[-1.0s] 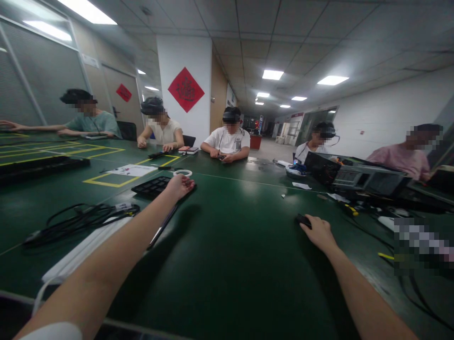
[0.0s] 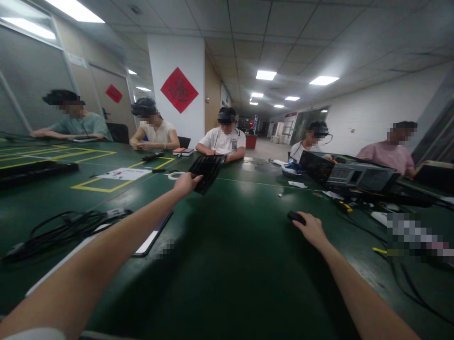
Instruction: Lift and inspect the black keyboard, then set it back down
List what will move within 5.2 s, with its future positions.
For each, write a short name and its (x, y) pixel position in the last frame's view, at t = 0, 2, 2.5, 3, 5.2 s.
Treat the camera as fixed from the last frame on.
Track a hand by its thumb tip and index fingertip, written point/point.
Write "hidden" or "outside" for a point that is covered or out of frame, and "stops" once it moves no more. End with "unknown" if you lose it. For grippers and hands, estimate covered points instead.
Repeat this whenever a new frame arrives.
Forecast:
black keyboard-like compartment tray: (204, 174) hidden (271, 226) (271, 226) (144, 189)
black computer mouse: (297, 218) hidden hidden hidden (263, 232)
left hand: (209, 179)/(205, 182) (252, 221)/(252, 220) (252, 226)/(256, 221) (252, 224)/(254, 223) (160, 187)/(142, 192)

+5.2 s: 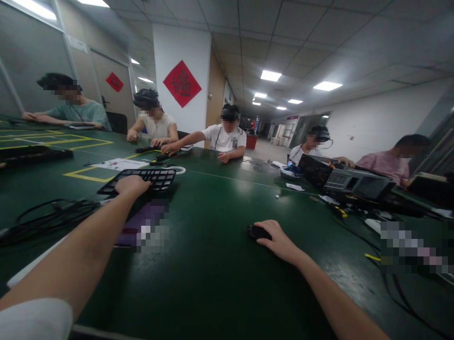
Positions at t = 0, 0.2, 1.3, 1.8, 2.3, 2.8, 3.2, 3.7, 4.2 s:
black keyboard-like compartment tray: (140, 181) (141, 186) (142, 187) (209, 169) (262, 225) (264, 230) stops
black computer mouse: (259, 232) (258, 233) (304, 223) (304, 223) hidden hidden hidden hidden hidden
left hand: (156, 180)/(138, 184) (155, 185)/(139, 186) (154, 187)/(134, 184) (205, 175)/(197, 182) (249, 227)/(244, 214) (251, 232)/(247, 216) (234, 213)/(233, 208) (241, 210)/(239, 218) (247, 220)/(244, 224)
right hand: (259, 240)/(254, 225) (259, 241)/(254, 225) (303, 224)/(307, 219) (302, 225)/(306, 219) (267, 222)/(261, 217) (263, 232)/(257, 217) unknown

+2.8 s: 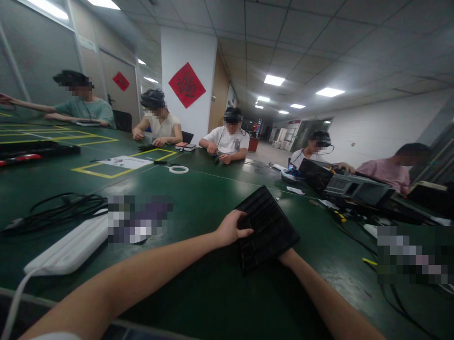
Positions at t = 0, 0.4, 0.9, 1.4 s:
left hand: (252, 232)/(248, 216) (236, 212)/(235, 207) (243, 210)/(241, 218) (249, 220)/(246, 224)

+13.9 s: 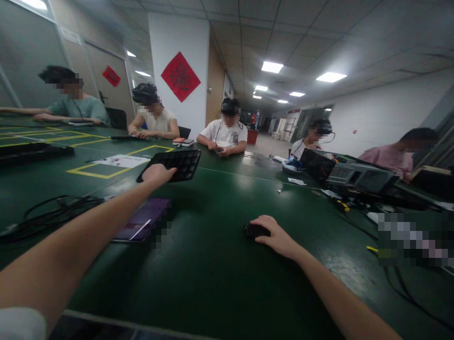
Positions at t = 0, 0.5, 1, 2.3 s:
black keyboard-like compartment tray: (172, 166) (145, 182) stops
black computer mouse: (256, 231) (257, 230) (321, 212) (317, 220)
left hand: (179, 170)/(169, 176) (167, 173)/(156, 174) (245, 250)/(241, 251) (154, 183)/(140, 182)
right hand: (257, 241)/(251, 224) (258, 239)/(252, 222) (316, 216)/(319, 208) (318, 221)/(320, 215)

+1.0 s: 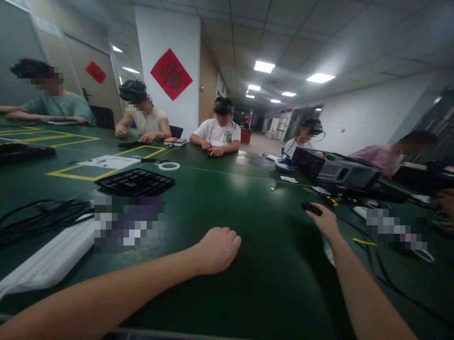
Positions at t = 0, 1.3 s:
left hand: (238, 249)/(234, 250) (145, 185)/(129, 184)

